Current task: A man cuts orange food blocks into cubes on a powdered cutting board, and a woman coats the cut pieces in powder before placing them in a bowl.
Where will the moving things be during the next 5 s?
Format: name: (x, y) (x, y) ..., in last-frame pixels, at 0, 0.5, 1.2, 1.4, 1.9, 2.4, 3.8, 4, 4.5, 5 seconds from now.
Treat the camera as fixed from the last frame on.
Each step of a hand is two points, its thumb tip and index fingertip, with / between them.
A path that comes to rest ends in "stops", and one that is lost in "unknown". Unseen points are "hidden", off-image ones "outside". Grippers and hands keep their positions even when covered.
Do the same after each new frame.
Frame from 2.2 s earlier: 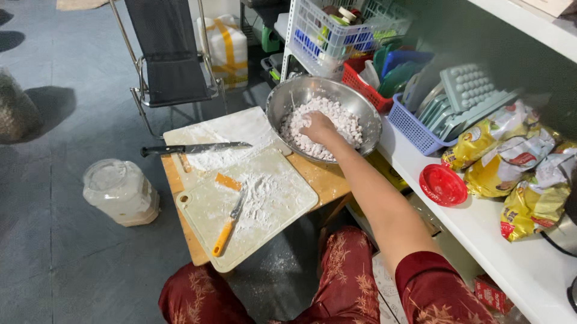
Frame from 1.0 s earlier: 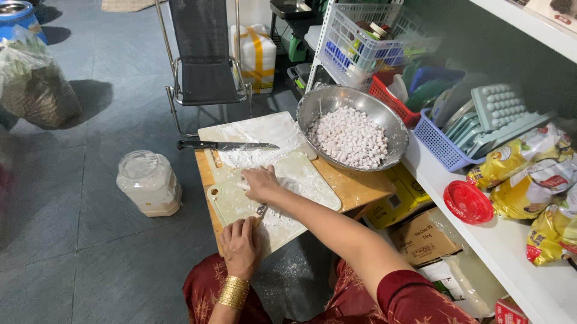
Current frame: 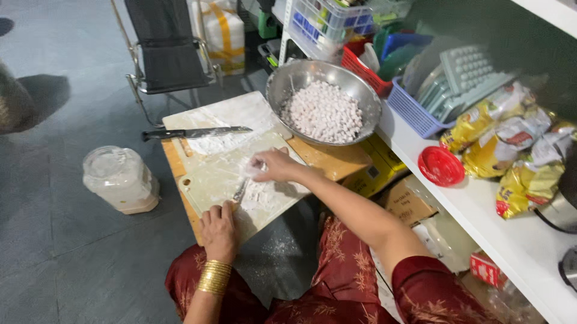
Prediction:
small knife with orange handle: (234, 201) (235, 200) (248, 205) (251, 205) (274, 204) (275, 203) (276, 206) (275, 205) (279, 207) (280, 205)
orange food block: (256, 167) (283, 193) (278, 192) (281, 189) (288, 194) stops
left hand: (229, 216)/(229, 205) (230, 215)/(224, 208) (251, 217)/(244, 211) (252, 218)/(247, 210) (269, 233)/(272, 205) (269, 234)/(273, 206) (268, 233)/(274, 207) (269, 231)/(273, 207) (273, 232)/(278, 208) (272, 231)/(279, 207)
right hand: (254, 182)/(254, 170) (280, 205)/(287, 174) (268, 206)/(285, 172) (273, 202)/(284, 171) (279, 206)/(286, 180) (282, 205)/(284, 184) stops

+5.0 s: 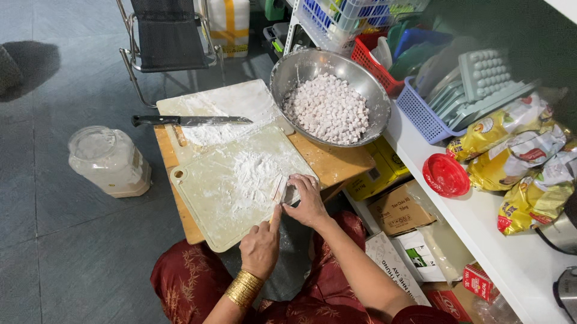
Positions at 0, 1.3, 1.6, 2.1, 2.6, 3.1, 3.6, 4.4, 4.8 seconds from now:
small knife with orange handle: (279, 205) (270, 205) (247, 215) (268, 217) (270, 213) (277, 198) (245, 212) (256, 216) (252, 221)
left hand: (269, 231)/(277, 207) (268, 233)/(267, 208) (247, 241)/(243, 216) (262, 247)/(265, 219) (259, 242)/(268, 215) (270, 222)/(276, 202) (243, 236)/(241, 213) (255, 246)/(250, 218) (252, 247)/(247, 224)
right hand: (283, 204)/(289, 183) (290, 203)/(290, 168) (290, 194)/(287, 168) (282, 206)/(290, 175) (281, 208)/(290, 175) (285, 205)/(291, 170) (278, 200)/(273, 184) (284, 205)/(287, 192) (284, 202)/(287, 192)

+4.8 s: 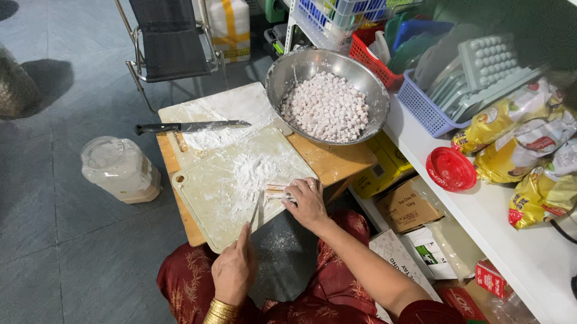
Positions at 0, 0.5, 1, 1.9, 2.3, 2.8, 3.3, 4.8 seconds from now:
right hand: (283, 201)/(286, 192) (281, 205)/(283, 188) (277, 206)/(283, 190) (278, 206)/(281, 186) (290, 194)/(291, 184) (290, 179)/(294, 174) (278, 180)/(284, 172) (279, 181)/(290, 156)

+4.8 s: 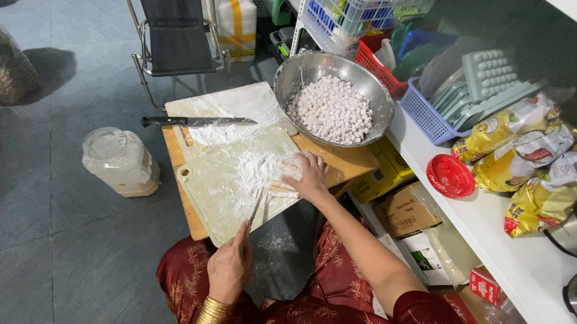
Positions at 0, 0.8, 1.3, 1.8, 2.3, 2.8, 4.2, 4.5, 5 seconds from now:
small knife with orange handle: (252, 219) (257, 217) (258, 208) (265, 206) (270, 207) (271, 207) (274, 209) (273, 205) (279, 209)
left hand: (250, 243)/(245, 221) (255, 240)/(250, 219) (253, 237)/(253, 210) (257, 236)/(261, 208) (266, 233)/(268, 209) (265, 235)/(269, 209) (267, 235)/(273, 211) (271, 229)/(270, 207) (275, 232)/(278, 211)
right hand: (283, 180)/(294, 156) (278, 202)/(285, 171) (278, 197)/(282, 178) (278, 195)/(282, 179) (282, 195)/(283, 179) (281, 196)/(281, 181) (284, 196)/(285, 182) (283, 196)/(286, 181) (287, 196)/(290, 181)

